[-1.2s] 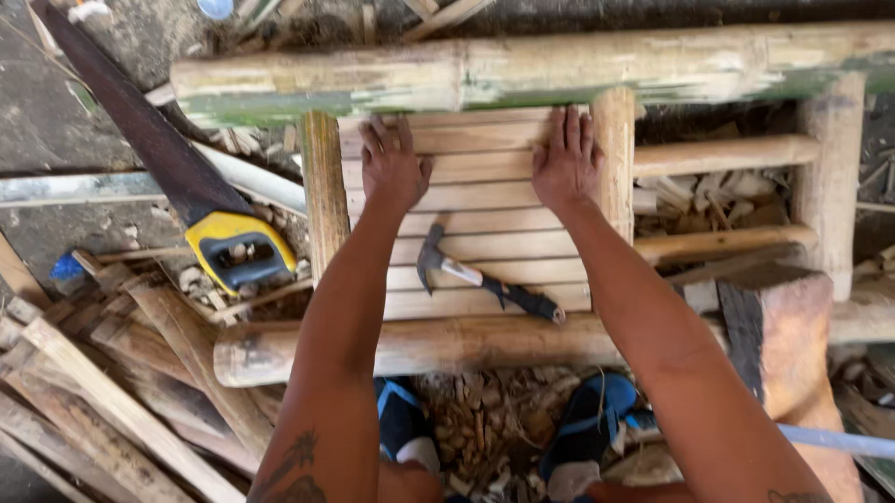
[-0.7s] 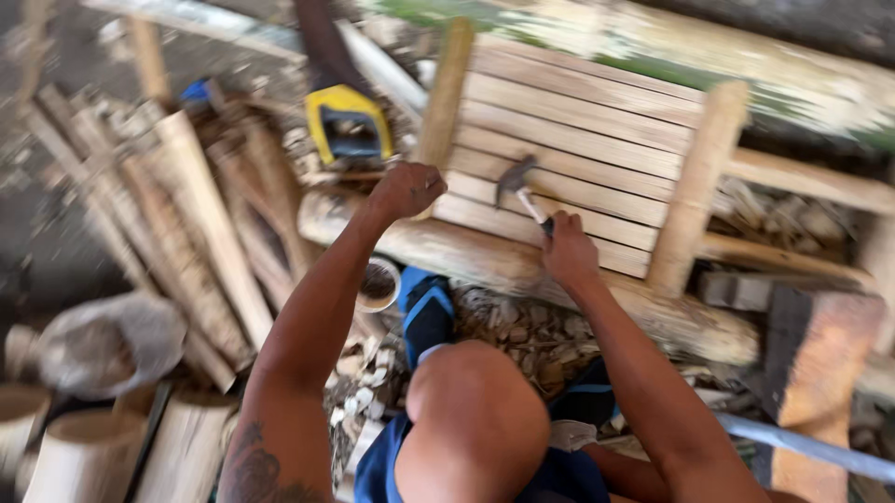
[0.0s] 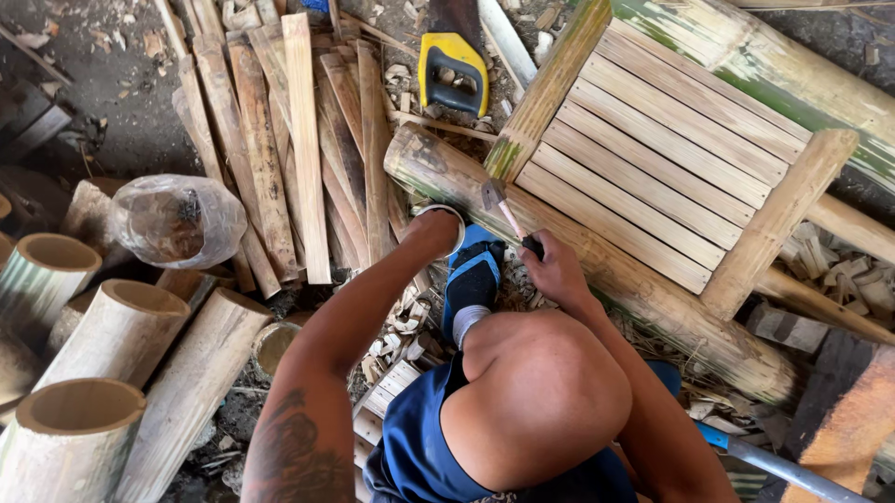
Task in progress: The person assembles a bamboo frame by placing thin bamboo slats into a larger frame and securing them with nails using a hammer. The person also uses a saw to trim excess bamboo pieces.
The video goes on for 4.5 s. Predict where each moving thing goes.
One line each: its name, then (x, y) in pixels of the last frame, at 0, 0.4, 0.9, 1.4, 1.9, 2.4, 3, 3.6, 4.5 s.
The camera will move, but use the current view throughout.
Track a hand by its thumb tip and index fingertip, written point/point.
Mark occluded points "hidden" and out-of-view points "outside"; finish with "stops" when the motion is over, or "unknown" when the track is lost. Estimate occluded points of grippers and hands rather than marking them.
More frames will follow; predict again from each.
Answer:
claw hammer with black grip: (512, 222) (576, 211) (831, 181) (834, 193) (846, 171) (865, 174) (884, 180) (642, 172) (512, 202)
left hand: (447, 235)/(449, 234) (434, 229)/(438, 225) (773, 102)/(778, 96) (844, 124)/(848, 120) (838, 122)/(842, 120) (830, 114)/(841, 108) (826, 114)/(835, 108) (550, 121)/(553, 119) (455, 238)/(457, 236)
right hand: (521, 251)/(530, 247) (575, 243)/(581, 239) (806, 209)/(802, 208) (815, 217)/(818, 218) (831, 202)/(827, 200) (845, 194)/(834, 196) (856, 195)/(857, 197) (636, 200)/(637, 204) (519, 235)/(528, 234)

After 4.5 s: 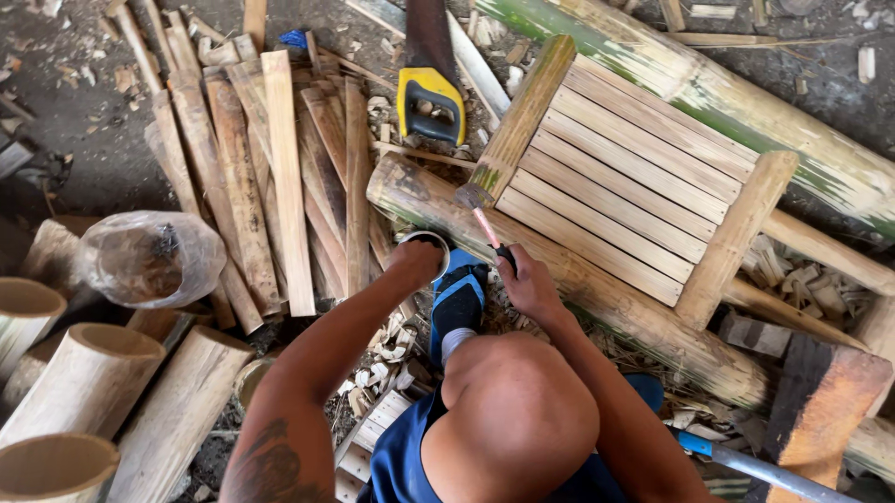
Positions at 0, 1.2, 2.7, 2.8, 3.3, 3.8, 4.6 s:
claw hammer with black grip: (488, 229) (652, 103) (666, 95) (637, 99) (642, 87) (576, 238) hidden
left hand: (433, 264)/(434, 263) (619, 72)/(621, 66) (596, 86)/(598, 51) (597, 85)/(599, 50) (594, 89)/(601, 57) (531, 168)/(537, 129) (385, 223)/(386, 210)
right hand: (497, 261)/(505, 259) (649, 131)/(650, 131) (651, 121)/(662, 106) (629, 139)/(632, 143) (637, 121)/(641, 134) (591, 266)/(604, 260) (517, 276)/(522, 270)

